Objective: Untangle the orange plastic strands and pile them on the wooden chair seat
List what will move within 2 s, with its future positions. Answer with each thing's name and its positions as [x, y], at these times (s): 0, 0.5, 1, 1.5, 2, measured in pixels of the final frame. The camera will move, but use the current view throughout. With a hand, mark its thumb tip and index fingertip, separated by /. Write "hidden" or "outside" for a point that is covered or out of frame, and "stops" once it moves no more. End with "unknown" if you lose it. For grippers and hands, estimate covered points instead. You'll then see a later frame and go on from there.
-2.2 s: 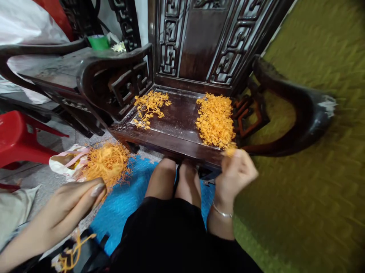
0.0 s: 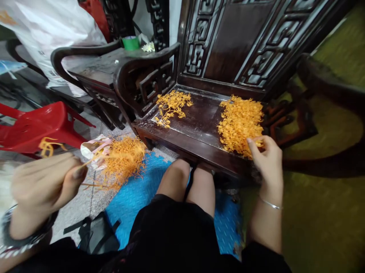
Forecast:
orange plastic branched strand: [166, 115] [166, 115] [166, 115] [166, 115] [172, 121]
right hand: [248, 140]/[253, 144] [236, 136]/[243, 133] [239, 137]/[245, 134] [217, 126]/[232, 114] [177, 137]/[175, 135]

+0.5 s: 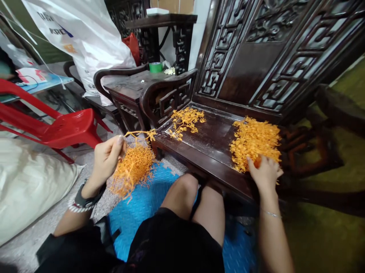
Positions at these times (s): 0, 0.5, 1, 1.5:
orange plastic branched strand: [179, 129] [179, 129] [179, 129] [185, 135]
right hand: [250, 157]/[258, 155] [253, 159]/[260, 157] [230, 145]/[246, 135] [188, 151]/[187, 149]

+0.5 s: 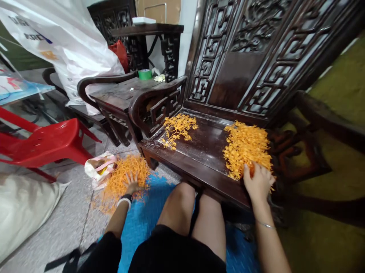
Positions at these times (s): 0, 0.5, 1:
orange plastic branched strand: [172, 137] [172, 137] [178, 144]
right hand: [247, 165]/[252, 162] [224, 153]/[238, 142] [182, 160]/[181, 158]

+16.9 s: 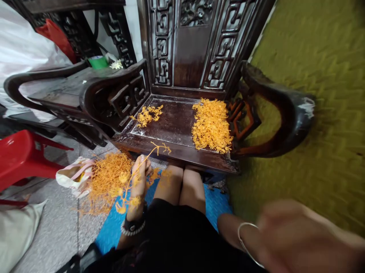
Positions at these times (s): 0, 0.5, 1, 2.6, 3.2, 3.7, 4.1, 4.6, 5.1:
orange plastic branched strand: [136, 180] [157, 175] [163, 180] [177, 186] [177, 170] [171, 178] [173, 188] [173, 183] [170, 188]
left hand: [147, 156]/[145, 168] [161, 166]/[168, 171] [169, 180]/[169, 163] [174, 174]/[172, 184] [170, 174]/[172, 186] [182, 186]/[172, 200] [178, 188]/[174, 204] [164, 179]/[165, 205] [164, 188]/[158, 214]

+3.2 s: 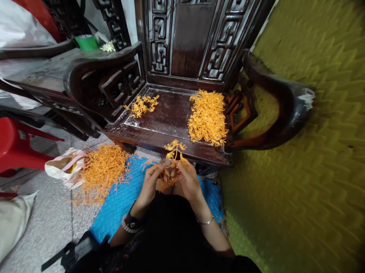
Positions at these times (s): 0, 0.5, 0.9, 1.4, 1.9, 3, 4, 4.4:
orange plastic branched strand: [172, 161] [165, 168] [167, 178] [168, 173] [164, 178] [156, 187] [125, 156] [137, 149]
left hand: [165, 165]/[166, 176] [176, 176]/[166, 189] [173, 178]/[168, 194] [159, 169]/[159, 194] [158, 178]/[151, 202] [150, 187]/[150, 193] [113, 163]/[117, 169] [126, 147]/[133, 162]
right hand: [178, 162]/[175, 165] [177, 160]/[167, 159] [188, 143]/[182, 157] [194, 146]/[179, 140] [172, 156]/[177, 165] [169, 183]/[169, 191] [198, 88]/[199, 94] [206, 73]/[206, 82]

